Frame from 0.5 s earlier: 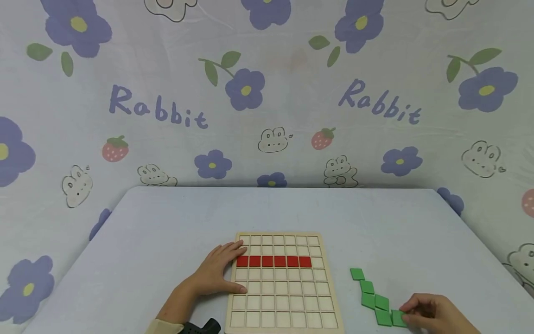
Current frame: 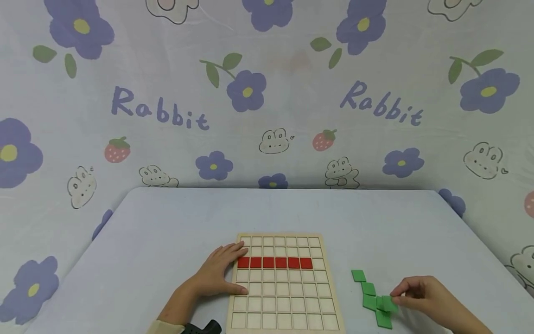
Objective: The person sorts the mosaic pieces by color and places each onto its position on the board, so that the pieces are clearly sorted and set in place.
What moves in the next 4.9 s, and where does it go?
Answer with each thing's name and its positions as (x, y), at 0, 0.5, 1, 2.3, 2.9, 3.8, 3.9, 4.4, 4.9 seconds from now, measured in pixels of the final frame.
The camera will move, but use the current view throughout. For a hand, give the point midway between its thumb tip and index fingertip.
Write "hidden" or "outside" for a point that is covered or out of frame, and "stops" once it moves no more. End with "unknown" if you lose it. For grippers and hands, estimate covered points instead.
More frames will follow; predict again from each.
green square mosaic tile: (389, 303) (369, 290) (344, 279) (263, 257) (244, 268) (242, 275) stops
right hand: (384, 286) (363, 275) (343, 265) (270, 245) (251, 254) (251, 262) (251, 263) (250, 261) (262, 253)

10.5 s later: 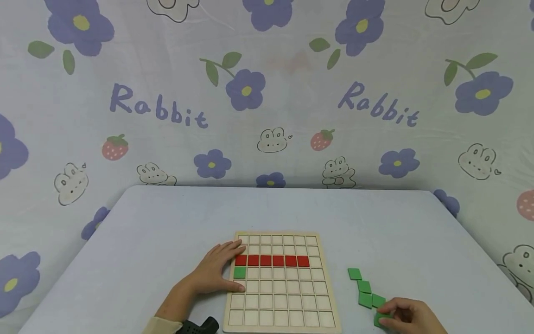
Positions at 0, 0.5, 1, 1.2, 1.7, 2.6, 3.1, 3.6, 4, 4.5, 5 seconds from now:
green square mosaic tile: (382, 320) (382, 321) (377, 317) (370, 312) (356, 293) (321, 279) (302, 269) (286, 263) (276, 262) (261, 251) (251, 252)
right hand: (372, 303) (373, 305) (370, 298) (365, 293) (352, 277) (321, 266) (304, 258) (288, 251) (279, 248) (266, 240) (257, 240)

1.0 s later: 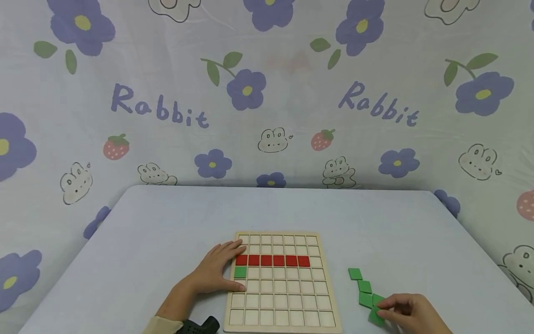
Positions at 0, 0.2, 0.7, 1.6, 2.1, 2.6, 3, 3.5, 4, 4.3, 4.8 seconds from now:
green square mosaic tile: (377, 316) (370, 312) (357, 293) (321, 279) (303, 269) (286, 263) (277, 262) (262, 251) (252, 251) (251, 259) (252, 267)
right hand: (371, 298) (365, 293) (352, 277) (321, 266) (305, 258) (289, 250) (280, 248) (267, 239) (258, 239) (257, 246) (257, 254)

